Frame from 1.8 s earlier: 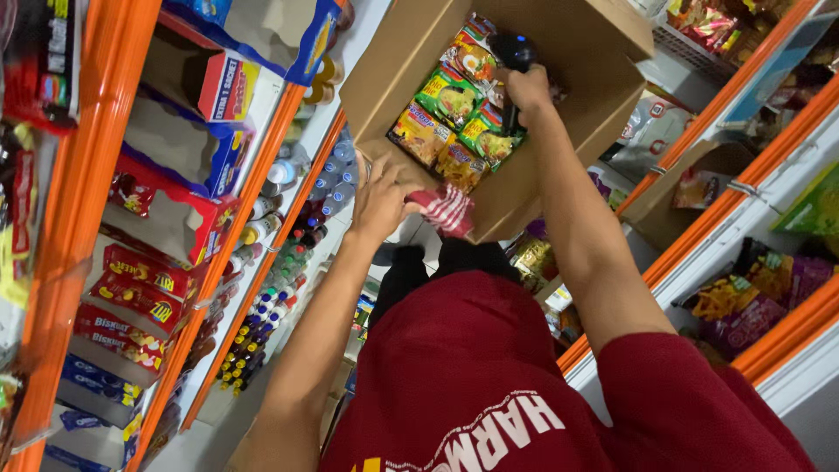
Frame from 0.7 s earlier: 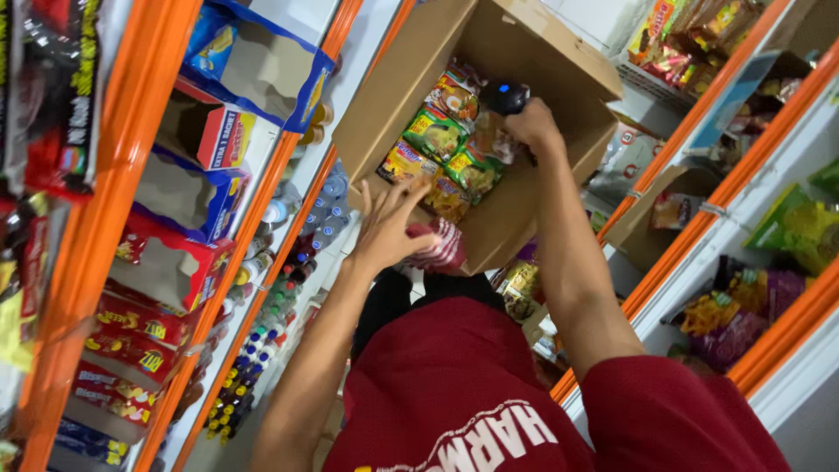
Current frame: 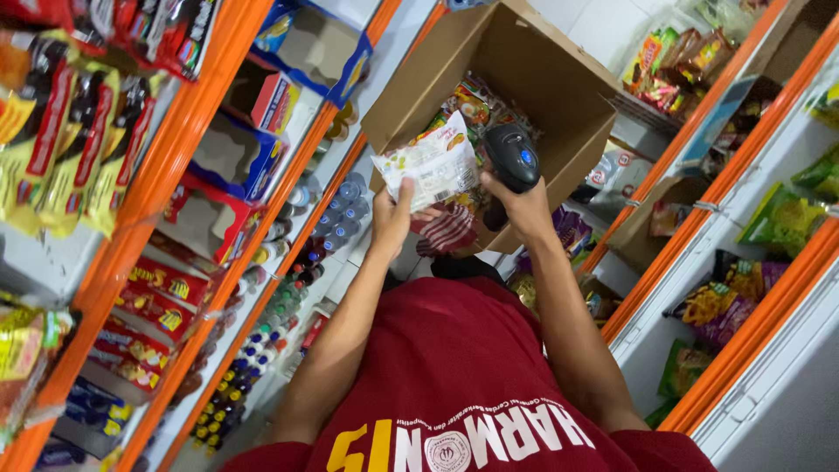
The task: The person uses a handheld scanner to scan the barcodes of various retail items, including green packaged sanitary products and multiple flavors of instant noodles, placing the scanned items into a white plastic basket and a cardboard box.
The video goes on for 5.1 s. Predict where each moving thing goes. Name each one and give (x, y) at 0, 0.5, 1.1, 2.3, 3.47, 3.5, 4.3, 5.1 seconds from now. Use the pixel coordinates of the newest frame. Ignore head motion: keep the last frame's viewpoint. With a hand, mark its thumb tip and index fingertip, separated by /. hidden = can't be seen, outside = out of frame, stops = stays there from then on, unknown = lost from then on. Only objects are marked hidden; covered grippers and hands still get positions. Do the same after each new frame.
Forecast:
black handheld barcode scanner: (510, 161) (476, 155) (408, 231) outside outside outside outside outside
white Indomie noodle packet: (429, 164) (396, 180) (332, 259) outside outside outside outside outside
left hand: (411, 180)/(419, 174) (386, 211)/(387, 196) (332, 296)/(329, 271) outside outside outside outside outside
right hand: (483, 178)/(490, 159) (448, 190)/(455, 169) (382, 266)/(385, 235) outside outside outside outside outside

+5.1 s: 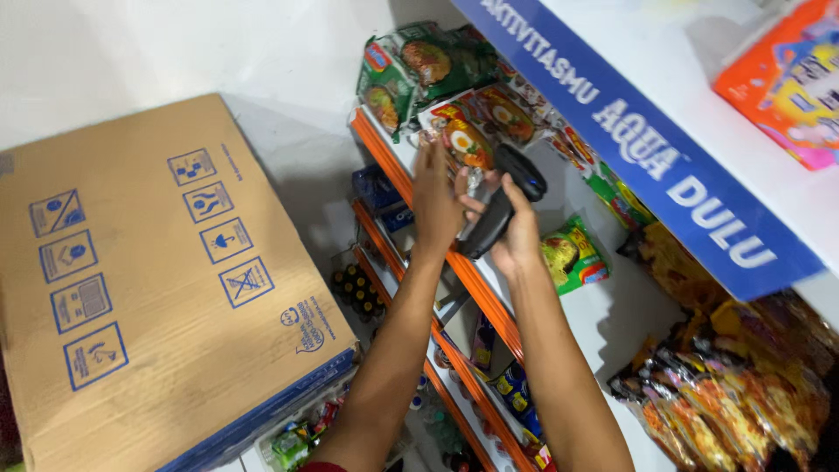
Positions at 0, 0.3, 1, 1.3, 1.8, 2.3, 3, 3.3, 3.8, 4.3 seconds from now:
black handheld barcode scanner: (511, 184) (511, 213) outside outside outside outside outside outside outside outside
left hand: (464, 168)/(437, 139) (469, 203)/(456, 167) outside outside outside outside outside outside outside outside
right hand: (511, 178)/(496, 172) (508, 211)/(494, 208) outside outside outside outside outside outside outside outside

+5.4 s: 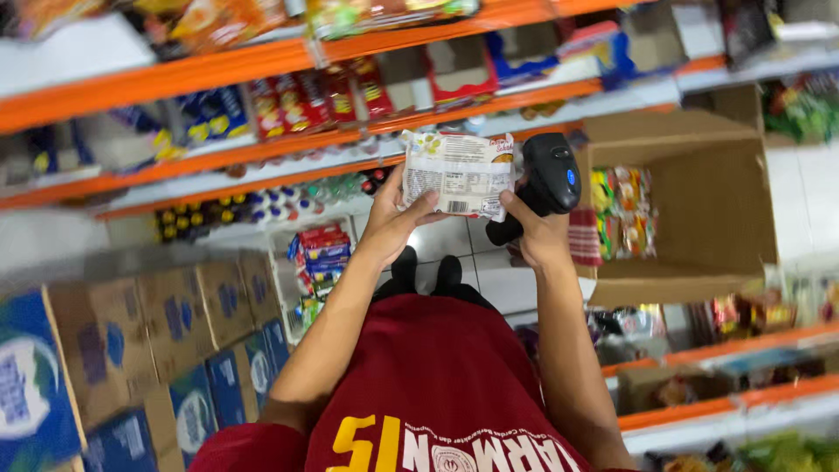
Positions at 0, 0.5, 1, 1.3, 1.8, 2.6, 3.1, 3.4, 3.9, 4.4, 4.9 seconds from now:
black handheld barcode scanner: (548, 177) (422, 191) (296, 246) (229, 205) outside outside outside outside outside outside outside
white Indomie noodle packet: (458, 174) (309, 205) (198, 223) (108, 226) outside outside outside outside outside outside outside
left hand: (434, 194)/(428, 158) (312, 232)/(288, 210) (215, 250)/(190, 231) (141, 248)/(112, 232) outside outside outside outside outside outside outside
right hand: (502, 201)/(523, 175) (408, 211)/(407, 207) (298, 280)/(300, 265) (228, 244)/(229, 232) outside outside outside outside outside outside outside

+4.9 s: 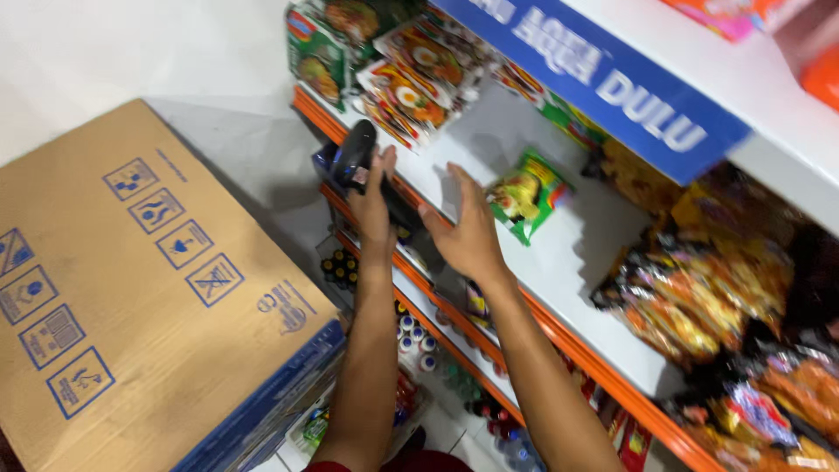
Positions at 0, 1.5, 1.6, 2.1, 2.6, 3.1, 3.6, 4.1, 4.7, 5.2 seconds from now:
black handheld barcode scanner: (357, 159) outside outside outside outside outside outside outside outside outside
left hand: (374, 160)/(376, 146) outside outside outside outside outside outside outside outside outside
right hand: (427, 209)/(457, 163) outside outside outside outside outside outside outside outside outside

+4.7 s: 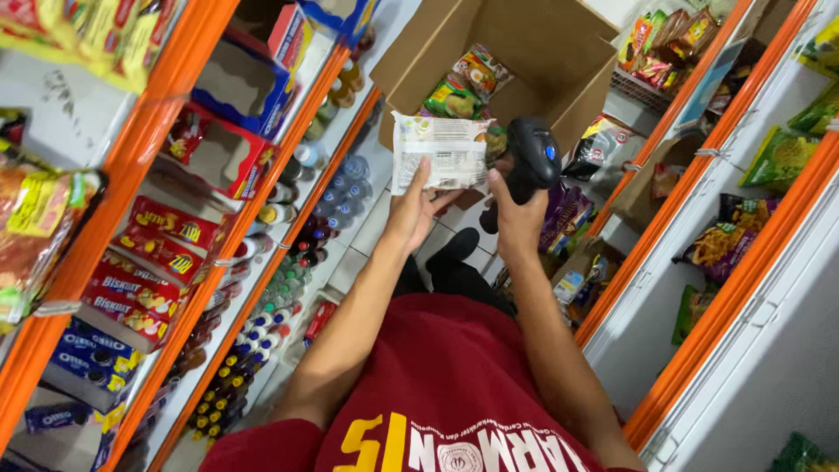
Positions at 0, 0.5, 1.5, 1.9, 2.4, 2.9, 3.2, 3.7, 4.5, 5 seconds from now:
black handheld barcode scanner: (531, 157) (475, 170) (253, 381) outside outside outside outside outside outside outside
white Indomie noodle packet: (440, 153) (375, 193) (143, 447) outside outside outside outside outside outside outside
left hand: (423, 168)/(438, 154) (354, 206)/(373, 184) (187, 435)/(171, 413) outside outside outside outside outside outside outside
right hand: (493, 176)/(513, 163) (427, 210)/(452, 173) (274, 405)/(272, 394) outside outside outside outside outside outside outside

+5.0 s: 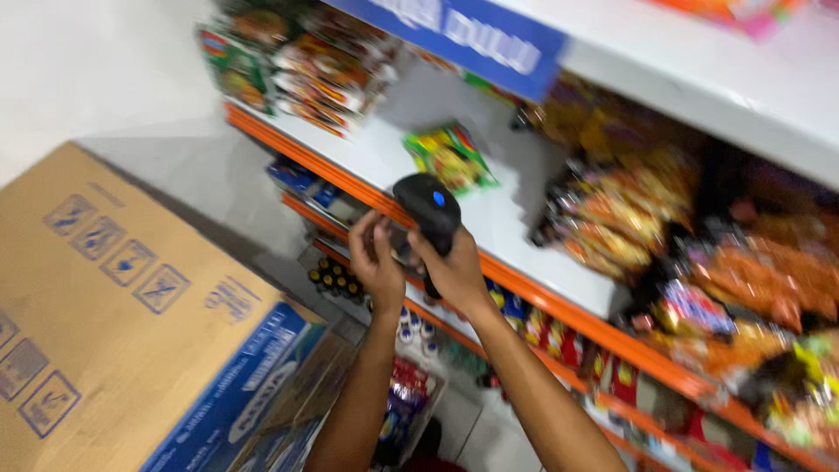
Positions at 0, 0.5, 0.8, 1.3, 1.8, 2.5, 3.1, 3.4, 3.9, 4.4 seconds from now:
black handheld barcode scanner: (427, 210) outside outside outside outside outside outside outside outside outside
left hand: (380, 232)/(379, 217) outside outside outside outside outside outside outside outside outside
right hand: (417, 236)/(423, 232) outside outside outside outside outside outside outside outside outside

